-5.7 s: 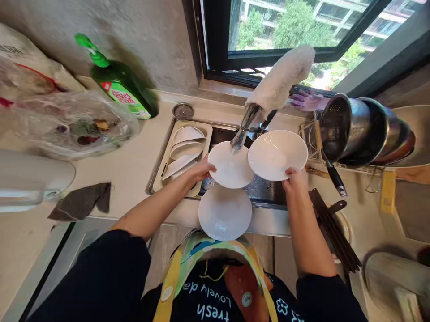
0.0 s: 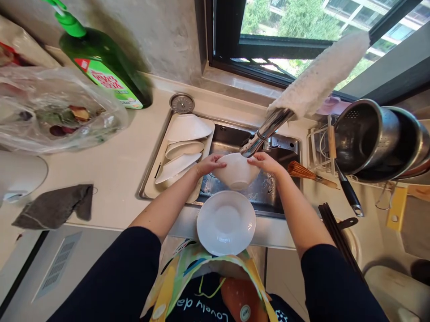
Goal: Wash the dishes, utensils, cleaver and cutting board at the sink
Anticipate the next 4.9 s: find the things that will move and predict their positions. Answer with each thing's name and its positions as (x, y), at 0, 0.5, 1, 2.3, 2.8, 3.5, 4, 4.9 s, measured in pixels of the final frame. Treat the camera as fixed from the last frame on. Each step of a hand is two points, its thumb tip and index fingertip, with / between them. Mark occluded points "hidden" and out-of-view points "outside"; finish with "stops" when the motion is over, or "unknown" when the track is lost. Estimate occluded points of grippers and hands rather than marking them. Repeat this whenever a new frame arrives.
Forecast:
white ceramic bowl: (236, 171) (237, 156) (237, 158) (241, 167) (233, 164) (243, 169) (238, 165) (246, 168)
left hand: (226, 165)/(231, 163) (229, 155)/(221, 140) (220, 147)/(230, 147) (219, 156)/(222, 153) (227, 144)/(234, 152) (224, 175)/(230, 161) (258, 186)/(262, 175) (218, 204)/(214, 196)
right hand: (247, 161)/(247, 162) (244, 150)/(246, 153) (250, 156)/(251, 163) (259, 160)/(257, 159) (239, 169)/(243, 177) (266, 170)/(259, 165) (260, 170)/(255, 165) (268, 172)/(262, 167)

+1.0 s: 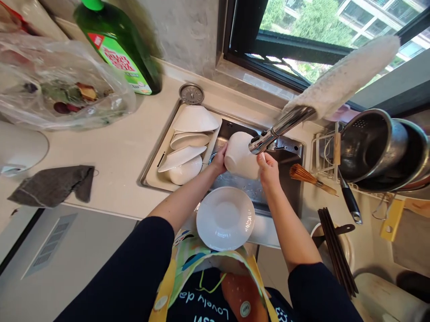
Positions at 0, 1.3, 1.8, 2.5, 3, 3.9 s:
white ceramic bowl: (243, 155) (245, 164) (238, 160) (248, 166) (243, 161) (251, 166)
left hand: (227, 142)/(236, 143) (224, 151)/(227, 148) (234, 139)/(240, 148) (228, 170)/(235, 157) (261, 184)/(266, 174) (220, 198)/(215, 189)
right hand: (257, 154)/(258, 160) (265, 159)/(263, 157) (244, 165)/(248, 173) (270, 169)/(264, 164) (265, 169)/(260, 163) (272, 171)/(266, 166)

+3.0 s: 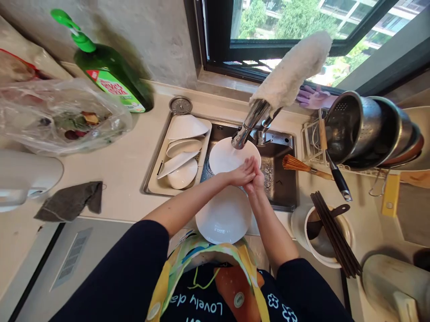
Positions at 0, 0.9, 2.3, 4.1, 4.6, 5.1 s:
white ceramic bowl: (234, 158) (242, 162) (270, 158) (172, 114) (183, 130) (184, 130)
white ceramic bowl: (224, 215) (223, 214) (227, 160) (229, 159) (227, 156) (225, 153)
left hand: (253, 177)/(257, 167) (216, 196)/(212, 188) (220, 165)/(214, 159) (217, 160)/(217, 157) unknown
right hand: (255, 163)/(249, 158) (263, 164)/(256, 160) (279, 174)/(286, 158) (178, 131)/(158, 120) (178, 141)/(167, 137) (200, 155)/(192, 153)

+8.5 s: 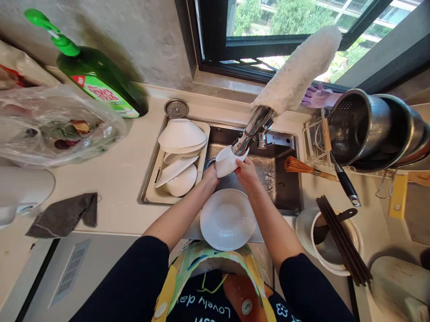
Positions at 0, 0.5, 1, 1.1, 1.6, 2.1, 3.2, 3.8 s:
white ceramic bowl: (230, 160) (231, 157) (235, 167) (233, 157) (239, 162) (227, 161) (233, 162) (237, 168)
right hand: (235, 159)/(236, 152) (237, 169)/(234, 166) (237, 165)/(236, 160) (237, 163)/(236, 158) (244, 166)/(244, 161) (230, 166)/(229, 160) (238, 181)/(228, 174) (253, 170)/(251, 167)

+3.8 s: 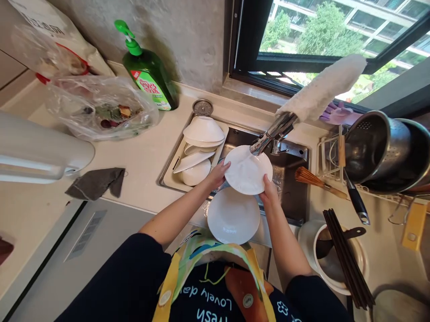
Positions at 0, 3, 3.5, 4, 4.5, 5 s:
white ceramic bowl: (248, 170) (196, 154) stops
white ceramic bowl: (233, 216) (236, 166) (241, 173) (249, 170) (250, 173) (247, 170)
left hand: (231, 162)/(234, 161) (220, 166)/(225, 168) (230, 166)/(227, 157) (244, 179)/(250, 173) (248, 184)/(255, 179) (250, 187)/(257, 180)
right hand: (264, 173)/(262, 171) (226, 171)/(221, 169) (260, 174)/(251, 171) (267, 177)/(257, 171) (267, 180)/(259, 174) (265, 177)/(258, 171)

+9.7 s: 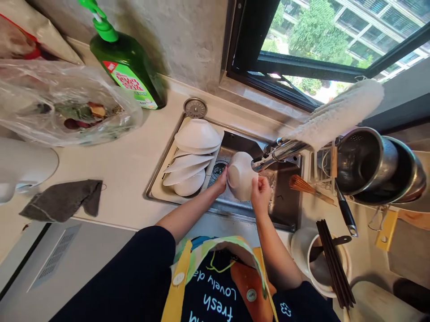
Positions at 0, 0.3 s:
right hand: (253, 180)/(252, 181) (237, 195)/(232, 193)

